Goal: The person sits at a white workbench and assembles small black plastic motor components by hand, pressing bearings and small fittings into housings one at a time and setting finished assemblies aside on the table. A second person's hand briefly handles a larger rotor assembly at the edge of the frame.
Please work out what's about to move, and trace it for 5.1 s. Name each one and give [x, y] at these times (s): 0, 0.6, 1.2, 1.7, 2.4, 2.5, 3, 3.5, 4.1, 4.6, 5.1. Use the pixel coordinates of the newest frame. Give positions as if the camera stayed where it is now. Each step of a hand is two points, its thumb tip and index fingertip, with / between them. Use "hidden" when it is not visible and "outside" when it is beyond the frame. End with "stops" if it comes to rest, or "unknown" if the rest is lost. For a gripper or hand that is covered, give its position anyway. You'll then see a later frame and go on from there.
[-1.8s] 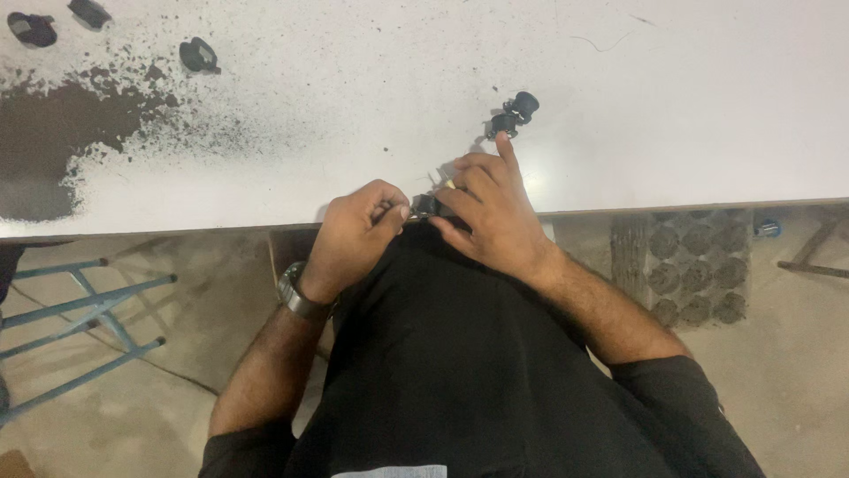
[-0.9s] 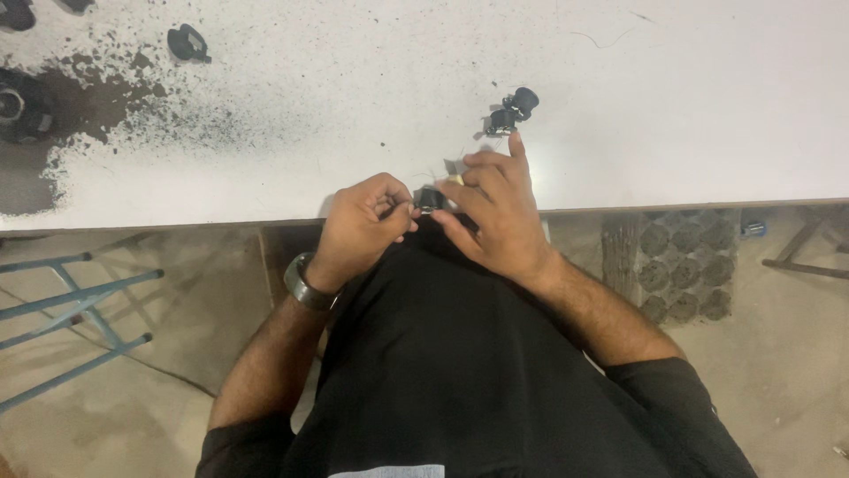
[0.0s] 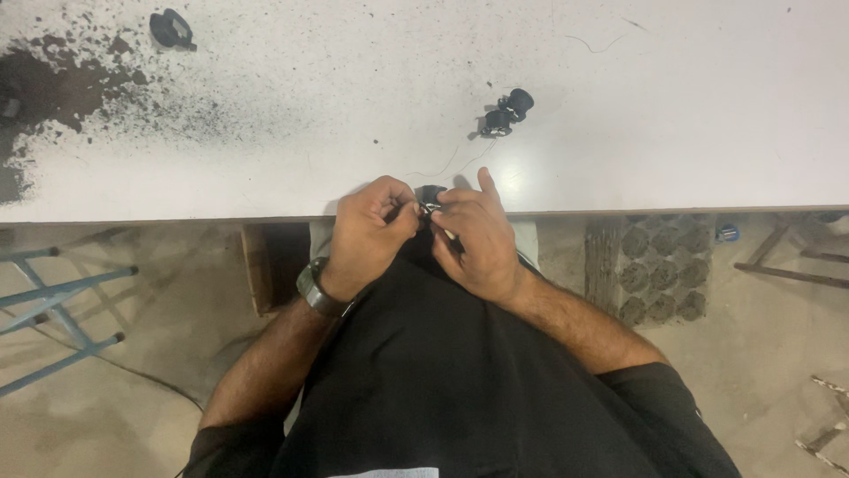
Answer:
black coil bobbin: [428, 199] [486, 128] stops
black coil bobbin: [171, 29] [171, 30] [428, 204] [425, 195] [420, 196] [419, 196] [419, 198] [418, 200] [417, 196] [416, 199] [410, 206]
small hand knife with yellowish handle: [450, 234] [484, 170] [451, 173] [450, 180] [446, 230] [447, 231] [441, 232] [441, 218] [442, 200] [440, 175] [433, 183]
left hand: [416, 205]/[416, 207] [212, 21]/outside [420, 226]/[429, 191] [409, 219]/[411, 206] [407, 216]/[405, 209] [407, 216]/[406, 211] [412, 215]/[408, 210] [407, 215]/[405, 210] [389, 204]/[383, 195] [394, 206]/[391, 203] [392, 205]/[394, 202]
right hand: [440, 228]/[440, 220] [488, 183]/[485, 178] [437, 220]/[436, 184] [429, 215]/[441, 190] [434, 224]/[433, 213] [433, 223]/[432, 213] [431, 226]/[431, 217] [432, 225]/[432, 229] [442, 217]/[429, 211] [422, 216]/[429, 187] [419, 227]/[422, 195]

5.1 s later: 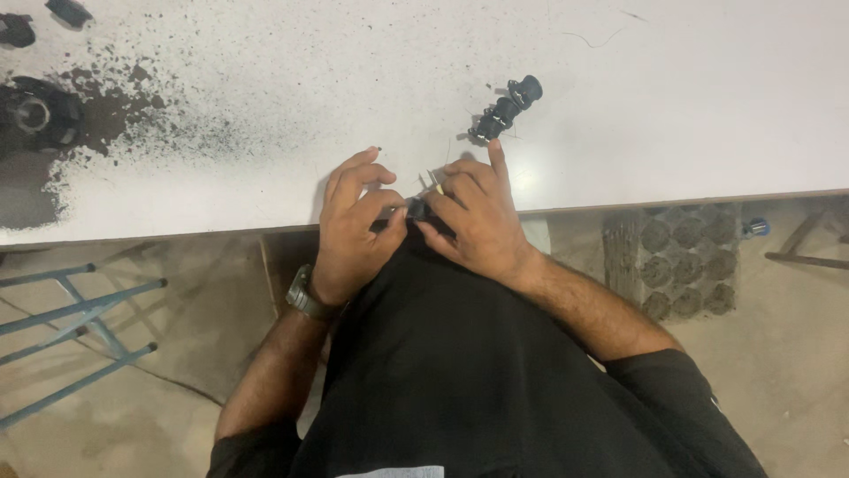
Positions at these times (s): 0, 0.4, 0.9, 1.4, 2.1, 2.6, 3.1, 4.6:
black coil bobbin: [417, 210] [415, 210] [423, 208] [433, 203] [456, 192] hidden hidden hidden
black coil bobbin: [69, 12] [69, 12] [69, 12] [69, 12] [69, 12] [69, 12] [69, 12] [419, 182]
small hand knife with yellowish handle: [438, 186] [434, 186] [438, 183] hidden hidden [622, 132] [442, 180] [485, 149]
left hand: [399, 209]/[399, 207] [398, 209]/[397, 207] [406, 218]/[404, 212] [416, 210]/[412, 209] [444, 204]/[440, 200] [650, 46]/outside [328, 202]/[324, 156] [419, 175]/[415, 163]
right hand: [426, 230]/[428, 199] [425, 227]/[431, 204] [425, 229]/[428, 197] [452, 223]/[445, 210] [471, 216]/[462, 204] [617, 144]/[631, 133] [447, 186]/[439, 166] [472, 202]/[474, 166]

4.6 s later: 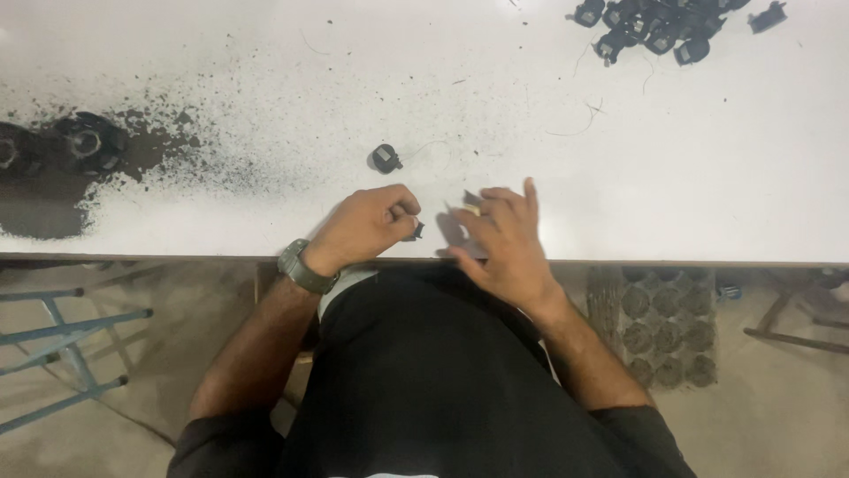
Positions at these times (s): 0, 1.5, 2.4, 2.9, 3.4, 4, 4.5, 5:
black coil bobbin: [413, 228] [433, 245] [429, 246] [428, 243] [428, 243] [428, 242] [434, 243] [435, 245]
small hand knife with yellowish handle: [472, 204] [451, 276] [447, 276] [449, 276] [448, 251] [447, 221] [451, 222] [451, 271]
left hand: [412, 222]/[411, 211] [423, 258]/[421, 250] [417, 263]/[417, 256] [416, 257]/[416, 252] [413, 260]/[416, 253] [411, 248]/[412, 239] [420, 248]/[420, 239] [419, 253]/[414, 248]
right hand: [458, 249]/[462, 218] [444, 272]/[443, 261] [435, 271]/[435, 261] [440, 271]/[441, 264] [437, 267]/[432, 264] [432, 262]/[436, 234] [437, 265]/[442, 234] [445, 271]/[448, 258]

